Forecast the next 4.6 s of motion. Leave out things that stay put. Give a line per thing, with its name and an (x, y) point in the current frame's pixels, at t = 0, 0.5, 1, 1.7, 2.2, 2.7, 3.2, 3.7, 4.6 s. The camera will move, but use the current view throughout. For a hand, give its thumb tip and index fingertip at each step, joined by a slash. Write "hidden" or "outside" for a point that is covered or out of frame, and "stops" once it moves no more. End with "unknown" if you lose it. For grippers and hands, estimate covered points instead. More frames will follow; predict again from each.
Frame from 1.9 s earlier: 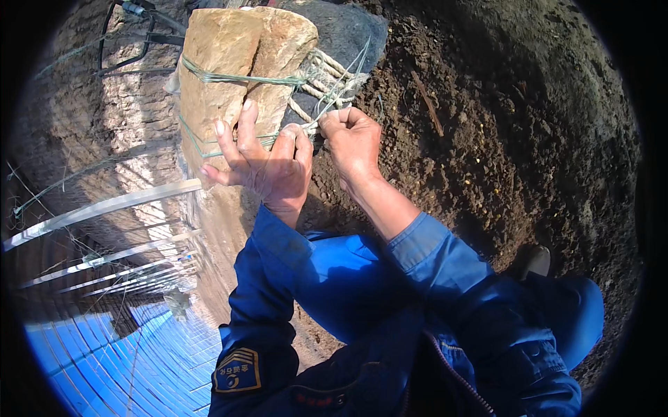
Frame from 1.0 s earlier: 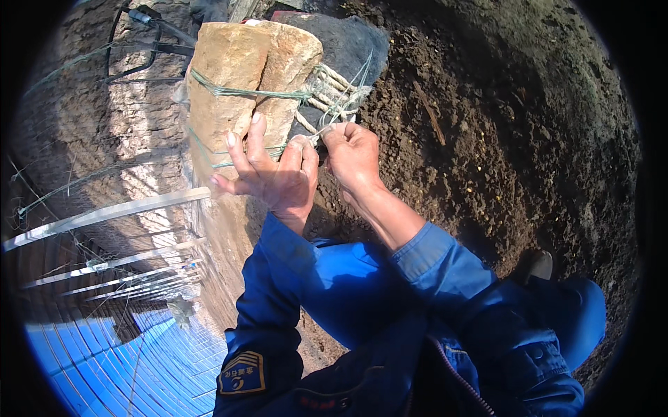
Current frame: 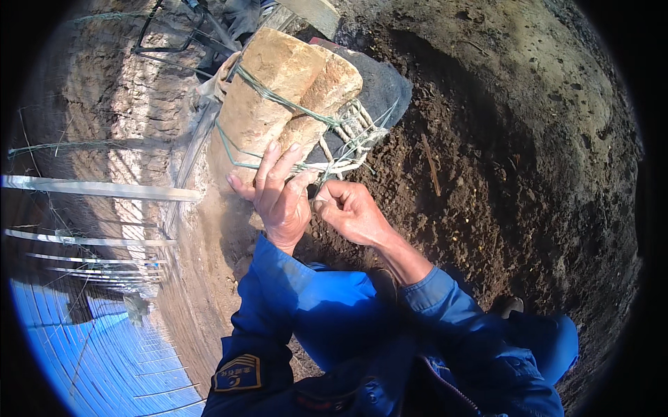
green binding twine: (317, 179) (307, 203) stops
left hand: (303, 174)/(313, 176) (408, 235)/(408, 230) (422, 247)/(416, 240) (407, 241)/(387, 231) (412, 248)/(402, 248) (414, 252)/(386, 243) (401, 241)/(385, 217) (392, 240)/(371, 210) (429, 253)/(419, 226)
right hand: (320, 203)/(330, 213) (391, 130)/(398, 116) (398, 124)/(412, 106) (355, 141)/(409, 112) (370, 134)/(429, 103) unknown

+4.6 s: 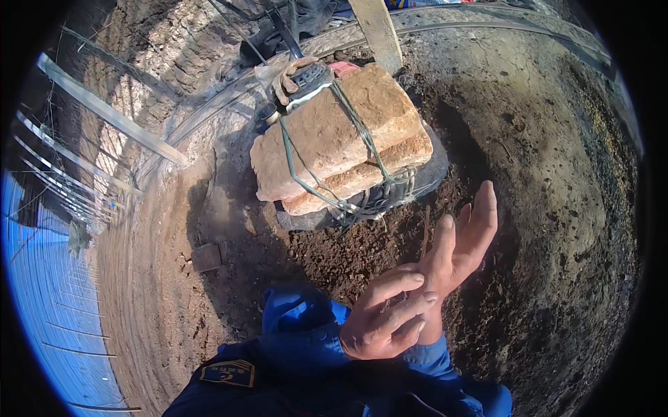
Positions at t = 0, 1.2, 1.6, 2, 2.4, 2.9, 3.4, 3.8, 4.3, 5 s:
right hand: (450, 217)/(488, 190) (57, 222)/(88, 255) (90, 163)/(99, 180) (98, 133)/(103, 146) (108, 63)/(112, 68) outside unknown

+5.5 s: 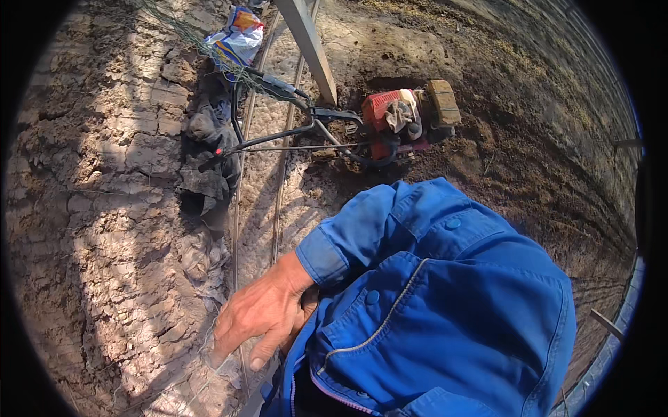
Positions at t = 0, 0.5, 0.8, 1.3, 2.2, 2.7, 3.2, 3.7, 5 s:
length of green twine: (217, 398) (373, 244) (417, 248) (491, 202) (454, 162) (447, 161) (437, 162) stops
left hand: (303, 296)/(300, 290) (356, 296)/(357, 296) (240, 222)/(247, 234) (497, 201)/(495, 204) (445, 144)/(442, 143) (439, 140)/(438, 139) (436, 138)/(438, 133) (432, 129)/(435, 126) (433, 126)/(447, 119)
right hand: (254, 362)/(220, 356) (384, 205)/(379, 205) (500, 255)/(497, 254) (491, 225)/(478, 231) (443, 156)/(441, 152) (437, 141)/(432, 139) (435, 134)/(433, 133) (433, 129)/(434, 130) (433, 128)/(434, 128)

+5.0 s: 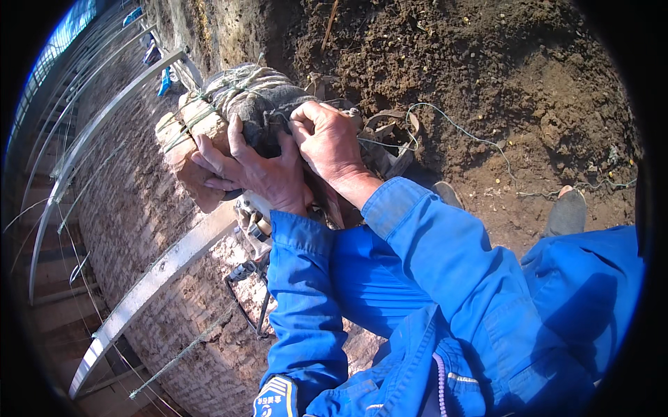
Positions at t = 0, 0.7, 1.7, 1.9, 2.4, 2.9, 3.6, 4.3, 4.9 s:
length of green twine: (422, 104) (419, 110) (413, 108) (410, 110) (409, 106) (411, 127) (412, 129) (409, 102) (406, 101)
left hand: (285, 128)/(236, 117) (286, 128)/(240, 118) (275, 136)/(241, 122) (265, 149)/(238, 125) (280, 135)/(242, 120) (276, 138)/(245, 119) stops

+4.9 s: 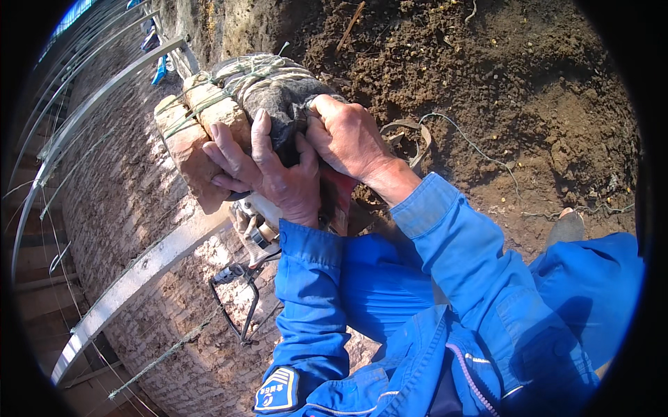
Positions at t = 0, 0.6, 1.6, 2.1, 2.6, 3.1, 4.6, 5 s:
length of green twine: (434, 115) (434, 115) (432, 113) (433, 134) (431, 122) (428, 121) (349, 184) (352, 178)
right hand: (308, 123)/(317, 116) (309, 122)/(318, 115) (325, 125)/(327, 117) (341, 145)/(340, 139) (341, 149)/(342, 146) (357, 131)/(356, 115) (362, 194)/(382, 181) (343, 155)/(335, 153)

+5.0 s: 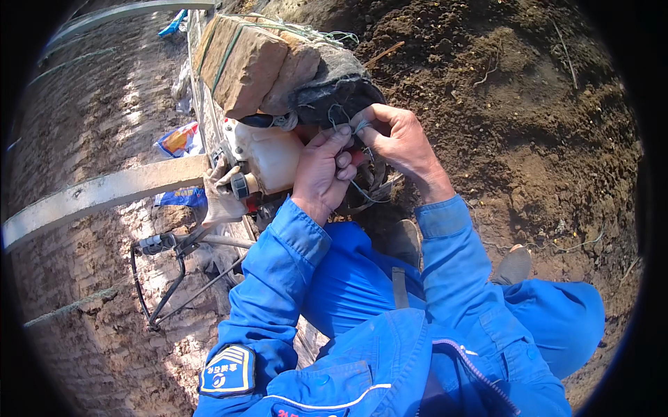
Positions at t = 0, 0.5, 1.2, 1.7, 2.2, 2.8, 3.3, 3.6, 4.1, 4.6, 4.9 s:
length of green twine: (357, 156) (354, 154) (365, 114) (352, 129) (351, 144) (348, 117) (344, 117) (344, 117) (346, 117) (344, 116) (347, 121)
left hand: (341, 128)/(346, 128) (344, 127)/(350, 124) (356, 127)/(354, 123) (342, 121)/(347, 123) (343, 121)/(346, 123) (347, 124)/(345, 121) (339, 123)/(334, 115) (340, 124)/(334, 115) (342, 125)/(337, 120) (340, 125)/(337, 120) (346, 134)/(341, 121)
right hand: (360, 133)/(353, 129) (360, 138)/(357, 132) (372, 106)/(374, 104) (358, 117)/(360, 114) (362, 127)/(358, 118) (352, 117)/(349, 106) (353, 116)/(344, 110) (355, 116)/(347, 110) (352, 116)/(351, 109) (348, 118)/(347, 120) (353, 126)/(351, 127)

